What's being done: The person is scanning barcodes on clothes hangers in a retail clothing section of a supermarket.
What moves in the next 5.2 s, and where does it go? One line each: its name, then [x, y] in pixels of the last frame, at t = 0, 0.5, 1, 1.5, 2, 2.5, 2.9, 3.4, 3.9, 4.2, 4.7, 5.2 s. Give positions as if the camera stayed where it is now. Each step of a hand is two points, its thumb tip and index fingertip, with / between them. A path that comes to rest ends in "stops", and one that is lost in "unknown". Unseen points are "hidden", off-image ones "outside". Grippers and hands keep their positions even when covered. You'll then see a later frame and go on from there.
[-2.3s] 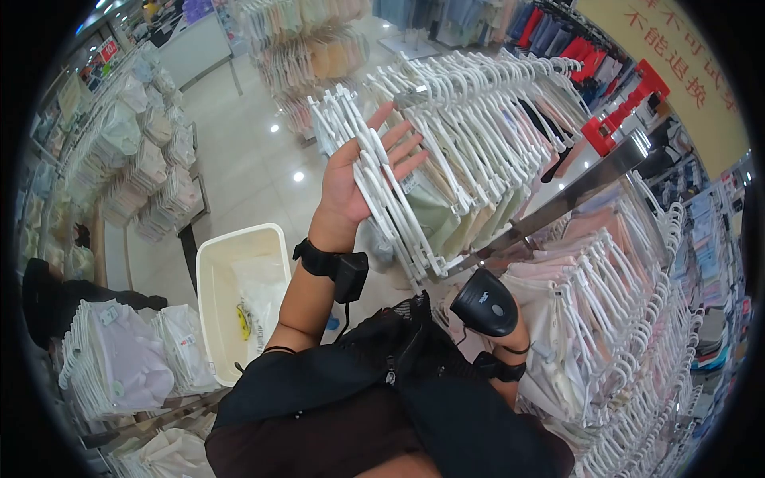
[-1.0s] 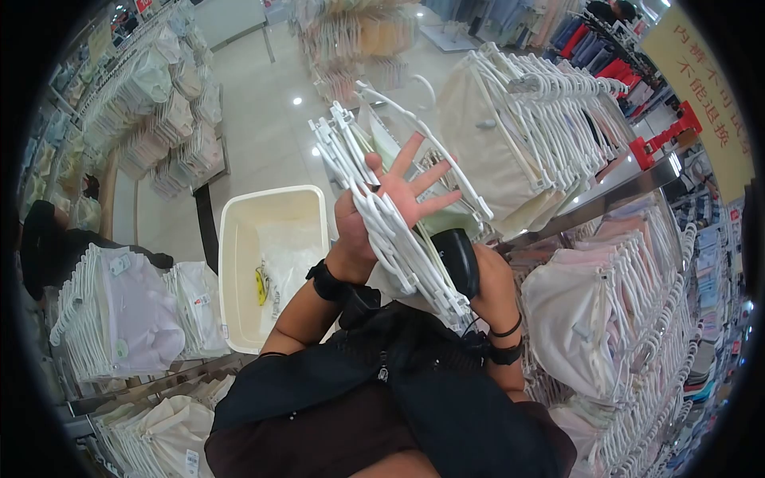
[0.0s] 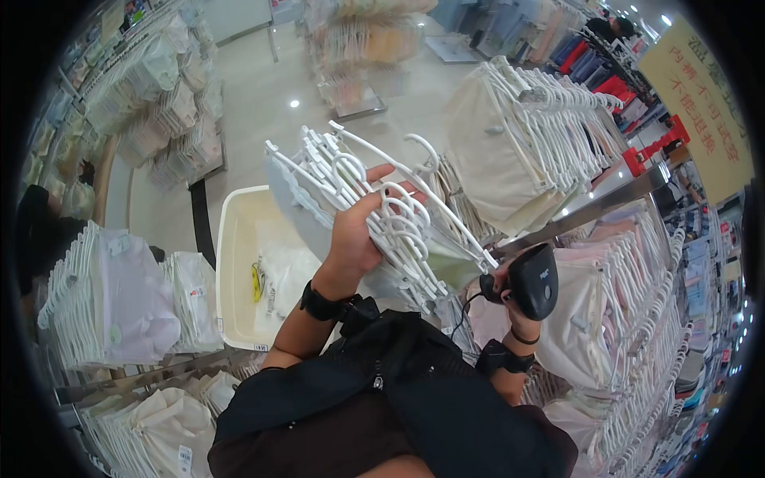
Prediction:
black handheld barcode scanner: [532, 281] [489, 302] [565, 394] [611, 401] [615, 398] [578, 418] [558, 440] outside outside outside outside outside
bunch of white hangers with underwear: [359, 213] [347, 239] [500, 309] [572, 337] [572, 343] [555, 381] [529, 436] outside outside outside outside outside
light green tagged underwear on hanger: [436, 229] [417, 248] [518, 345] [576, 362] [574, 363] [568, 351] [568, 351] [568, 351] [568, 351] [568, 351] [568, 351] hidden
beige-green underwear on hanger: hidden hidden hidden hidden hidden hidden hidden [497, 453] [531, 460] [544, 463] outside outside
left hand: [377, 191]/[387, 168] [383, 240]/[391, 205] [516, 303]/[523, 254] [591, 330]/[599, 288] [592, 337]/[598, 289] [571, 376]/[581, 332] [546, 432]/[558, 389] outside/[530, 451] outside/[575, 470] outside/[585, 474] outside outside
right hand: [498, 297]/[505, 265] [462, 313]/[477, 292] [530, 396]/[559, 379] [590, 402]/[603, 391] [596, 397]/[608, 387] [568, 423]/[574, 406] [546, 450]/[554, 433] outside outside outside outside outside

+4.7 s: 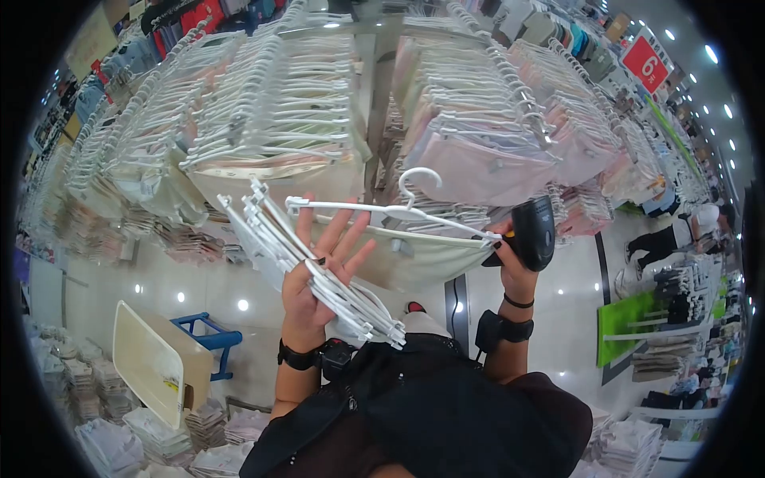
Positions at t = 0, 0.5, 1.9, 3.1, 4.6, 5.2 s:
black handheld barcode scanner: [532, 233] [591, 170] [557, 237] [581, 167] [567, 209] [573, 181]
bunch of white hangers with underwear: [311, 265] [485, 197] [515, 264] [512, 218] [506, 247] [519, 232]
beige-green underwear on hanger: [404, 249] [495, 188] [486, 173] [486, 173] hidden hidden
pink dotted underwear on hanger: hidden hidden hidden [537, 204] [526, 188] [526, 188]
left hand: [321, 259]/[308, 195] [495, 180]/[461, 138] [528, 240]/[502, 201] [523, 192]/[497, 151] [519, 228]/[499, 184] [530, 216]/[500, 162]
right hand: [497, 243]/[505, 226] [571, 178]/[577, 162] [558, 271]/[546, 239] [580, 190]/[565, 175] [560, 234]/[554, 210] [558, 200]/[557, 184]

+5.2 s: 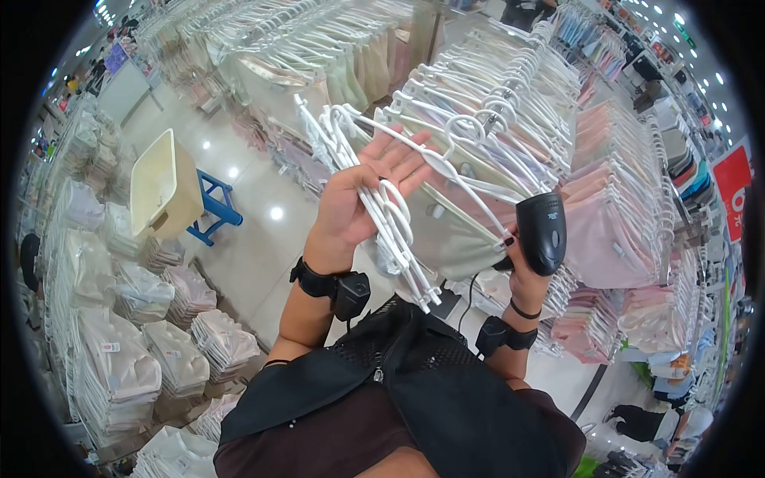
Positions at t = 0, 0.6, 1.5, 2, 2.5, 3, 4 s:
black handheld barcode scanner: [541, 233] [564, 215] [505, 350] [615, 341] [664, 296] [663, 294] [640, 336]
bunch of white hangers with underwear: [371, 203] [392, 188] [412, 306] [574, 311] [628, 296] [621, 272] [626, 305]
pale green underwear on hanger: [445, 227] [469, 209] [462, 194] stops
pale pink underwear on hanger: hidden hidden hidden [608, 327] [665, 301] [661, 301] [673, 321]
pale blue underwear on hanger: hidden hidden hidden hidden [542, 258] [555, 231] [574, 301]
left hand: [378, 182]/[406, 124] [404, 173]/[434, 126] [417, 289]/[422, 213] [595, 306]/[606, 272] [648, 283]/[641, 246] [643, 262]/[644, 240] [646, 280]/[653, 253]
right hand: [504, 242]/[517, 222] [535, 221]/[549, 204] [475, 369]/[500, 330] [586, 349]/[609, 327] [646, 303]/[656, 287] [649, 298]/[662, 287] [617, 342]/[632, 325]

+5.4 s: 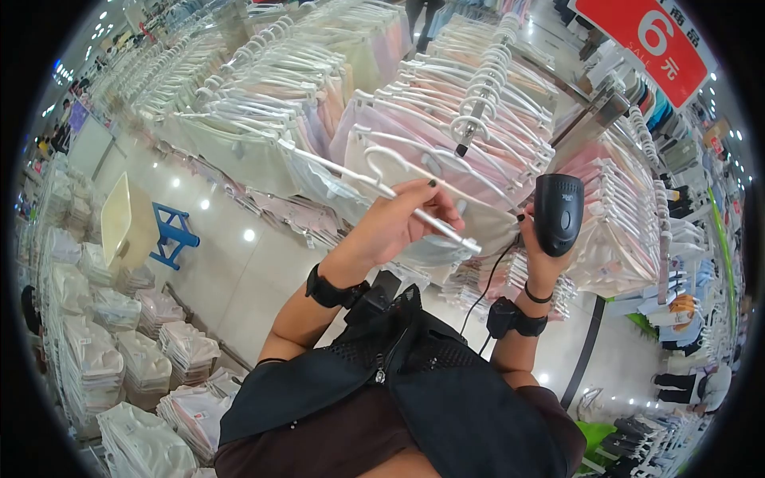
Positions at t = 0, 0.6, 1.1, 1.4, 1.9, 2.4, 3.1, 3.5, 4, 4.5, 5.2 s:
black handheld barcode scanner: [557, 214] [584, 239] [582, 245] [586, 260] [530, 306] [446, 279] [220, 235] [169, 199] [145, 182] [129, 165] [124, 136]
pale blue underwear on hanger: [377, 209] [429, 181] [433, 205] [443, 200] [443, 200] [443, 200] [443, 200] hidden hidden hidden hidden
left hand: [426, 185]/[448, 198] [491, 157]/[503, 187] [495, 193]/[510, 190] [402, 246]/[425, 228] [234, 268]/[244, 254] [205, 287]/[201, 275] [161, 354]/[136, 362] [131, 298]/[109, 299] [120, 257]/[118, 255] [95, 211]/[96, 208] [108, 112]/[109, 108]
right hand: [523, 218]/[540, 204] [554, 239]/[572, 226] [552, 245]/[572, 233] [554, 260]/[571, 249] [499, 314]/[498, 301] [413, 305]/[418, 286] [222, 261]/[215, 235] [168, 214]/[166, 170] [145, 196]/[145, 188] [127, 176]/[129, 167] [123, 141]/[124, 135]

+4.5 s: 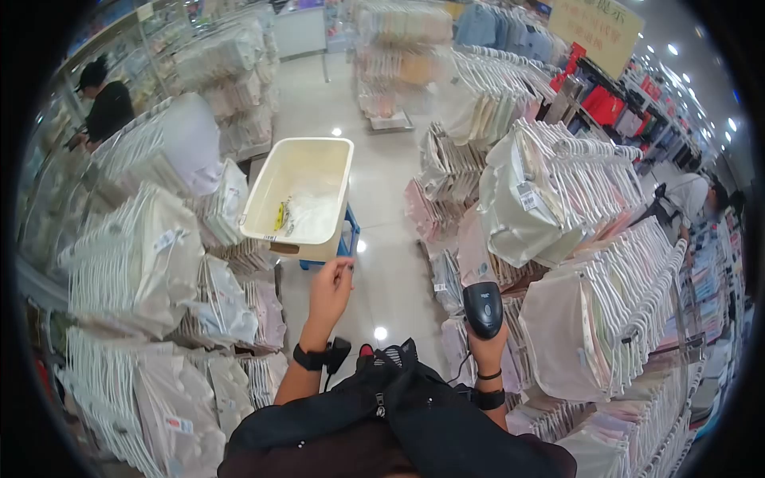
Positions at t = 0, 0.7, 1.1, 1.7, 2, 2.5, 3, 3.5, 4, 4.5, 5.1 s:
black handheld barcode scanner: [483, 310] [469, 191] [479, 177] [460, 135] [449, 118] [436, 100] [455, 118] [471, 134] [471, 134] [469, 132] [447, 112]
cream underwear with blue label on hanger: [454, 102] [454, 102] [455, 90] [434, 90] [411, 93] [407, 89] [418, 98] [449, 96] [442, 101] [443, 89] [410, 98]
pale yellow underwear on hanger: hidden hidden hidden [457, 75] [457, 75] [457, 75] [457, 75] [457, 75] [457, 75] [452, 68] [420, 65]
left hand: [342, 277]/[346, 268] [455, 96]/[456, 91] [477, 83]/[467, 72] [424, 65]/[430, 62] [402, 58]/[409, 58] [384, 55]/[391, 53] [438, 69]/[446, 61] [462, 73]/[466, 60] [464, 72]/[464, 62] [455, 61]/[461, 57] [410, 54]/[427, 56]
right hand: [467, 322]/[478, 310] [463, 200]/[468, 188] [471, 185]/[478, 175] [453, 142]/[459, 135] [441, 128]/[446, 121] [427, 108]/[433, 101] [445, 123]/[452, 117] [458, 139]/[468, 133] [458, 137]/[468, 134] [456, 136]/[466, 132] [439, 119]/[445, 111]

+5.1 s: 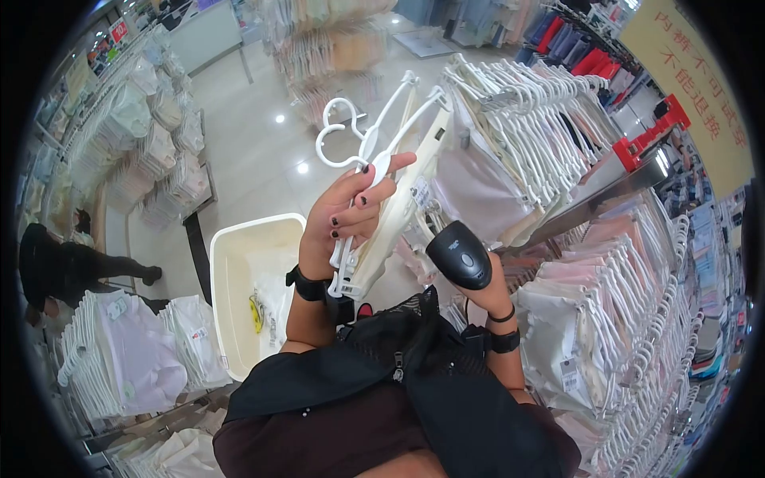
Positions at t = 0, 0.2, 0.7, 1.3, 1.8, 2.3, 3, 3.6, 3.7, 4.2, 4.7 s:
black handheld barcode scanner: [460, 255] [463, 248] [485, 293] [496, 395] [523, 444] [546, 449] [564, 435] [545, 451] stops
light green tagged underwear on hanger: [553, 356] [553, 356] [553, 356] [553, 356] [553, 356] [553, 356] [553, 356] [561, 362] [561, 364] [481, 391] [517, 383]
cream underwear with blue label on hanger: [373, 185] [375, 195] [458, 247] [454, 385] [501, 449] [550, 414] [533, 426] [548, 421] [547, 423] [510, 448] [519, 419]
pale yellow underwear on hanger: [400, 197] [406, 201] [470, 263] [478, 369] [503, 451] [558, 424] [535, 437] [549, 434] [548, 436] [514, 454] [534, 430]
left hand: [367, 167]/[409, 157] [371, 181]/[410, 171] [462, 238]/[475, 262] [455, 367]/[478, 384] [536, 443]/[561, 403] [586, 409]/[599, 366] [559, 427]/[584, 378] [582, 418]/[604, 369] [584, 417]/[606, 371] [532, 439]/[557, 413] [576, 399]/[591, 377]
right hand: [450, 281]/[455, 249] [451, 274]/[458, 240] [476, 312]/[485, 282] [478, 410]/[494, 391] [505, 454]/[518, 444] [529, 460]/[543, 449] [556, 445]/[567, 437] [533, 461]/[547, 447] stops

